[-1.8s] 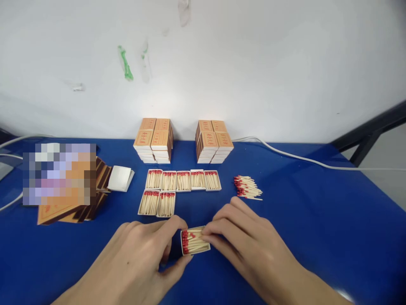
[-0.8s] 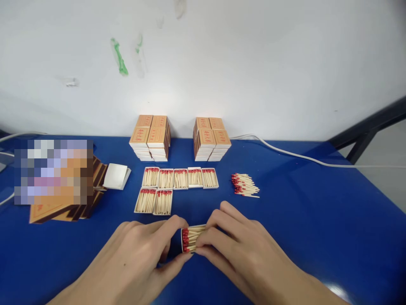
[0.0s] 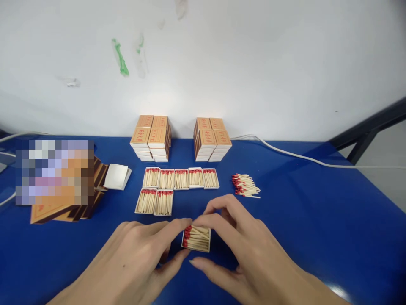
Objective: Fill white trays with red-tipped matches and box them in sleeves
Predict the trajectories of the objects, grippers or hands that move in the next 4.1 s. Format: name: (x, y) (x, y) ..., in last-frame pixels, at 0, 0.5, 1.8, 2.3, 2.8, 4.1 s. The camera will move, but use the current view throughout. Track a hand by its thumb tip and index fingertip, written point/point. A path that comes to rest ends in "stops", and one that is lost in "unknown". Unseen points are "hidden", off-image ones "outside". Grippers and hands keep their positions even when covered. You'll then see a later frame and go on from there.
white tray filled with red-tipped matches: (196, 238) (194, 234) (178, 203) stops
empty white matchbox tray: (116, 176) (116, 176) (116, 176) (116, 176) (117, 173) (195, 246)
left hand: (180, 241)/(191, 234) (170, 216)/(176, 215) (139, 202)/(125, 224) unknown
right hand: (196, 252)/(195, 229) (199, 250)/(188, 216) (184, 216)/(180, 193) (188, 220)/(183, 195) (196, 226)/(191, 198) (197, 234)/(198, 240)

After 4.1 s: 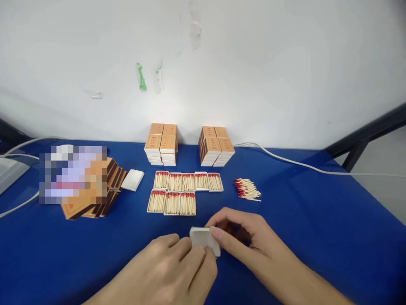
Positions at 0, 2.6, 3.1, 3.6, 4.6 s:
right hand: (207, 230)/(206, 237) (192, 198)/(201, 202) (204, 191)/(203, 194) (208, 194)/(207, 202) (191, 195)/(193, 201)

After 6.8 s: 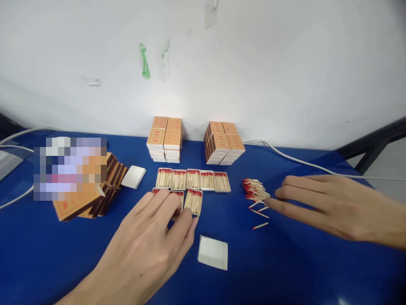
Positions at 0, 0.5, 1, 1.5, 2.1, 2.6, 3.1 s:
left hand: (189, 217)/(189, 219) (190, 219)/(190, 221) (184, 210)/(186, 204) (170, 202)/(171, 214) (173, 202)/(173, 217) stops
right hand: (289, 208)/(268, 212) (266, 204)/(258, 200) (213, 212)/(214, 191) (200, 212)/(203, 217) (198, 207)/(202, 218) (197, 207)/(203, 222) (203, 213)/(206, 225)

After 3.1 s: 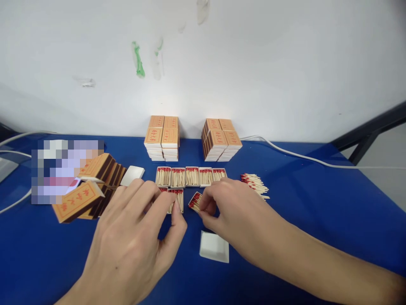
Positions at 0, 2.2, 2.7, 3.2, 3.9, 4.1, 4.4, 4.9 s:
right hand: (204, 209)/(207, 221) (224, 204)/(211, 206) (204, 210)/(207, 218) (199, 209)/(204, 216) (200, 209)/(204, 217) (200, 208)/(204, 216) (198, 207)/(204, 215) (191, 210)/(194, 202)

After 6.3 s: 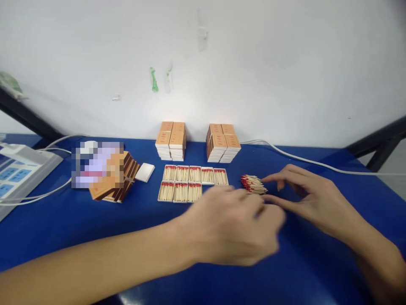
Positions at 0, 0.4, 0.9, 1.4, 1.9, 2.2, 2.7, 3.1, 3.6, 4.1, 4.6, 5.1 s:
small bunch of red-tipped matches: hidden hidden (256, 197) (248, 198) (249, 197) (240, 212) (242, 213) (243, 209) stops
left hand: (272, 220)/(262, 226) (196, 249)/(206, 212) (194, 253)/(202, 216) (203, 238)/(201, 223) (201, 234)/(201, 219) (200, 234)/(201, 217) (202, 233)/(201, 218) (202, 233)/(201, 219) (201, 234)/(201, 218) stops
right hand: (263, 192)/(262, 185) (257, 196)/(257, 190) (256, 196)/(256, 195) (257, 196)/(255, 200) (260, 193)/(260, 197) (243, 205)/(251, 211) (253, 197)/(252, 202) (245, 199)/(250, 210) (253, 200)/(258, 208) (254, 199)/(259, 208) (252, 203)/(255, 212) (252, 203)/(256, 211)

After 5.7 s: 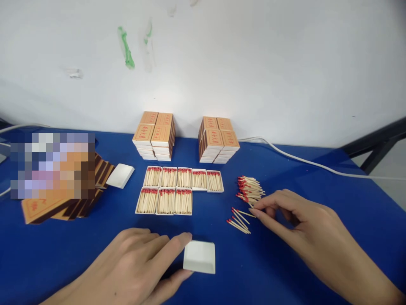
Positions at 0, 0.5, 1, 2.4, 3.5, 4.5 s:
small bunch of red-tipped matches: (240, 222) (240, 222) (237, 221) (231, 220) stops
right hand: (251, 207)/(254, 214) (246, 213)/(250, 219) (235, 222)/(250, 223) (247, 208)/(250, 214) (236, 209)/(244, 223) (235, 209)/(242, 218)

